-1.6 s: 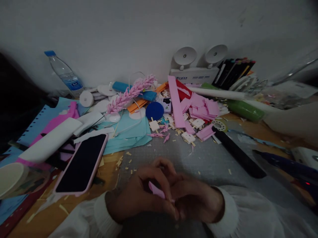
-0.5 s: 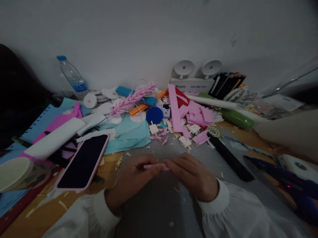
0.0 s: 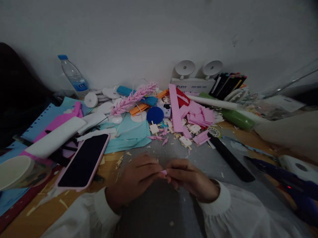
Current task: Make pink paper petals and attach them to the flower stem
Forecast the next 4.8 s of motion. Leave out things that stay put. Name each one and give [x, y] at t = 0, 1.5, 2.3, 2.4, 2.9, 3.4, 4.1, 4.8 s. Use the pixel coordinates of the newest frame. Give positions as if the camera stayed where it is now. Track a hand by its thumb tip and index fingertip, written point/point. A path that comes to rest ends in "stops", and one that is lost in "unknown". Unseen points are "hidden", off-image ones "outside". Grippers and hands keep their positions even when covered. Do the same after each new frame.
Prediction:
small pink paper petal: [163, 173] [156, 169] [162, 168] [164, 171] [158, 169] [164, 171] [156, 167] [160, 169]
left hand: [165, 174]/[167, 174] [165, 168]/[164, 163] [165, 169]/[165, 172] [163, 171]/[166, 173] [166, 172]/[165, 172] [162, 172]/[167, 169] [166, 168]/[165, 173] [167, 171]/[167, 172]
right hand: [165, 169]/[168, 183] [171, 175]/[166, 179] [168, 170]/[171, 181] [165, 167]/[172, 181] [172, 170]/[164, 174] [167, 168]/[172, 178] [170, 170]/[167, 176] [174, 168]/[169, 172]

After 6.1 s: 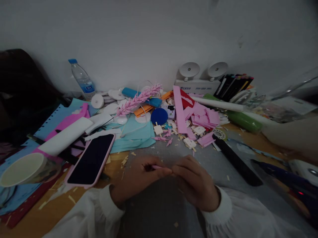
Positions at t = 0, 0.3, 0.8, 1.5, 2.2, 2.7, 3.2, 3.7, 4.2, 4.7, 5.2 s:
small pink paper petal: [159, 167] [162, 168] [169, 174] [169, 166] [165, 169] [167, 172] [170, 172] [168, 175] stops
left hand: [170, 170]/[166, 176] [169, 171]/[171, 169] [167, 172]/[174, 176] [167, 169]/[171, 163] [164, 167]/[164, 175] [168, 172]/[163, 178] [166, 171]/[164, 181] [169, 177]/[164, 182] [169, 179]/[163, 181] [168, 174]/[165, 178] [169, 175]/[164, 181]
right hand: [176, 175]/[169, 176] [172, 167]/[173, 178] [172, 167]/[185, 180] [168, 166]/[171, 168] [168, 170]/[171, 171] [167, 168]/[169, 173] [172, 180]/[171, 187] [167, 171]/[171, 178] [166, 171]/[171, 180] [170, 176]/[169, 175] [167, 171]/[171, 177]

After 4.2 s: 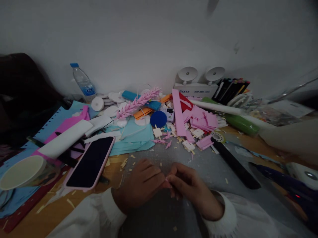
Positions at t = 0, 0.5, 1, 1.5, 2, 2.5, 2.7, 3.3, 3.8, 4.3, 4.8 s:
small pink paper petal: [166, 179] [165, 175] [167, 177] [170, 171] [166, 173] [168, 175] [167, 176] [169, 176] [168, 173] [168, 176] [167, 177]
left hand: [168, 182]/[162, 184] [167, 177]/[164, 181] [168, 178]/[163, 183] [167, 175]/[166, 179] [169, 175]/[165, 181] [172, 178]/[166, 185] [172, 178]/[168, 185] [172, 178]/[170, 185] [169, 174]/[165, 185] [169, 177]/[165, 186] [170, 179]/[163, 187]
right hand: [165, 174]/[170, 183] [168, 178]/[168, 177] [166, 174]/[170, 180] [170, 173]/[171, 167] [166, 171]/[169, 180] [167, 175]/[168, 178] [170, 175]/[168, 179] [167, 168]/[171, 179] [169, 176]/[171, 177] [171, 185]/[174, 181] [175, 185]/[179, 186]

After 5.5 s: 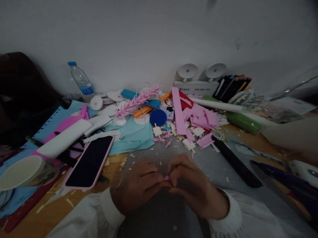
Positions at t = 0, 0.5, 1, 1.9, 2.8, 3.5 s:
small pink paper petal: [167, 178] [168, 184] [169, 175] [170, 179] [173, 176] [164, 170]
left hand: [168, 182]/[166, 182] [170, 189]/[169, 190] [166, 176]/[164, 182] [171, 183]/[168, 183] [168, 172]/[167, 181] [168, 171]/[168, 170]
right hand: [168, 186]/[173, 188] [176, 199]/[178, 196] [182, 159]/[183, 163] [170, 171]/[180, 190] [167, 179]/[167, 175] [172, 169]/[175, 184]

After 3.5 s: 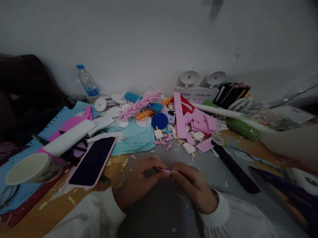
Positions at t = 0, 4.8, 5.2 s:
small pink paper petal: [165, 171] [165, 158] [165, 158]
pink paper flower stem: [140, 106] [127, 141] [138, 130]
yellow tape roll: [219, 141] [222, 134] [204, 140]
left hand: [168, 173]/[169, 172] [135, 179]/[143, 180] [147, 154]/[133, 170]
right hand: [172, 171]/[175, 186] [224, 132]/[226, 134] [210, 143]/[212, 144]

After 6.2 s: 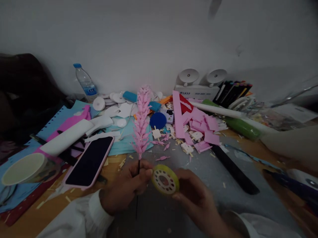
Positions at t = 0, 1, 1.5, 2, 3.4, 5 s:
pink paper flower stem: [142, 127] [150, 129] [147, 127] [154, 125] [132, 124] hidden
yellow tape roll: [165, 180] [161, 184] [159, 200] [168, 207] [165, 204] [166, 210]
left hand: [152, 170]/[151, 174] [154, 175]/[159, 172] [153, 182]/[155, 187] [159, 198]/[162, 191] [159, 209]/[157, 196] unknown
right hand: [175, 196]/[174, 181] [162, 209]/[167, 165] outside/[164, 180] [179, 221]/[169, 180] [170, 215]/[170, 200] [172, 223]/[179, 211]

